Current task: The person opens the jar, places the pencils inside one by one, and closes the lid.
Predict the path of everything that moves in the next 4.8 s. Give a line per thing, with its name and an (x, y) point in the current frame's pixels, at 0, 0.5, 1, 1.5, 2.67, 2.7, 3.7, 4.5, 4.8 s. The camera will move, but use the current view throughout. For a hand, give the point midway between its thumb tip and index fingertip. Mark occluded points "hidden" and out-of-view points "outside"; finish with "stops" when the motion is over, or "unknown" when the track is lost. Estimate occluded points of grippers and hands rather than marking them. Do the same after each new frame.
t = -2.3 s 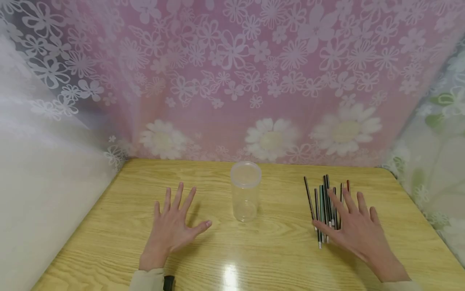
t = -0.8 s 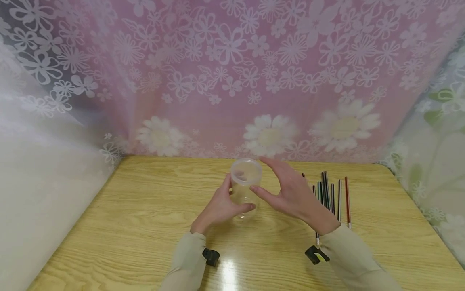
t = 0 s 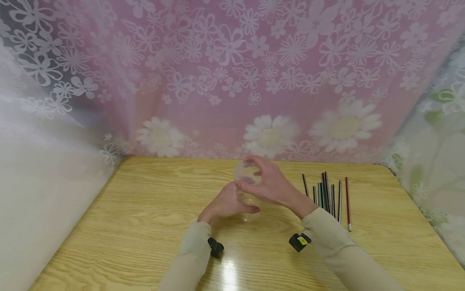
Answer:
right hand: (245, 171) (244, 175) (244, 176) (245, 171) (254, 174) stops

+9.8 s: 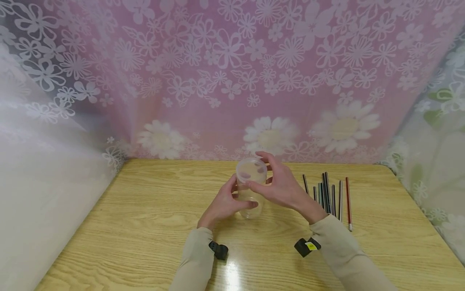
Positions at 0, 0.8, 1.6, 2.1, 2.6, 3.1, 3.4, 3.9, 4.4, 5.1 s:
round translucent lid: (251, 171) (252, 167) (274, 184) (280, 209) (277, 232) (275, 242) stops
right hand: (255, 168) (255, 168) (278, 191) (286, 216) (280, 237) (278, 249) (277, 250) (289, 226) (315, 201) (352, 184)

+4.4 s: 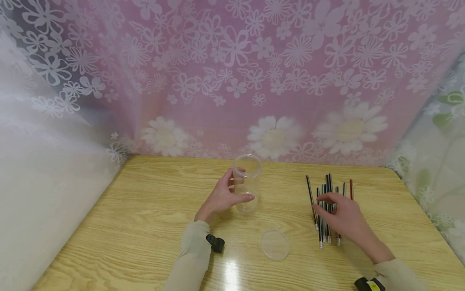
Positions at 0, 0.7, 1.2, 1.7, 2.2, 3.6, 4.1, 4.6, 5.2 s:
red pencil: (352, 206) (352, 206) (352, 206) (360, 210) (358, 202) (327, 162) (311, 146) (297, 135) (277, 140)
right hand: (319, 203) (356, 186) (358, 188) (359, 190) (361, 178) (343, 140) (331, 125) (321, 116) (296, 121)

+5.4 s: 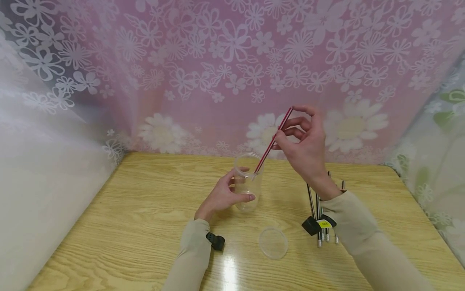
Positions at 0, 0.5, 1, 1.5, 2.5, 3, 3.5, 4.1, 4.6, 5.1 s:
red pencil: (272, 143) (260, 159) (256, 171) (256, 181) (249, 189) (244, 182) stops
right hand: (289, 122) (272, 137) (265, 149) (261, 159) (256, 171) (255, 168) (273, 161) (308, 169) (334, 175) (349, 182)

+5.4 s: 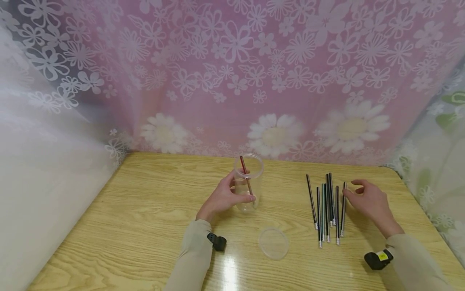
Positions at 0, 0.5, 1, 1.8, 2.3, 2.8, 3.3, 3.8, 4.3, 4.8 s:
black pencil: (343, 209) (344, 208) (349, 211) (354, 201) (345, 190) (339, 177) (335, 168) (332, 161) (318, 156) (304, 151)
right hand: (352, 185) (349, 189) (352, 190) (364, 175) (361, 166) (363, 158) (364, 150) (363, 145) (351, 142) (335, 137)

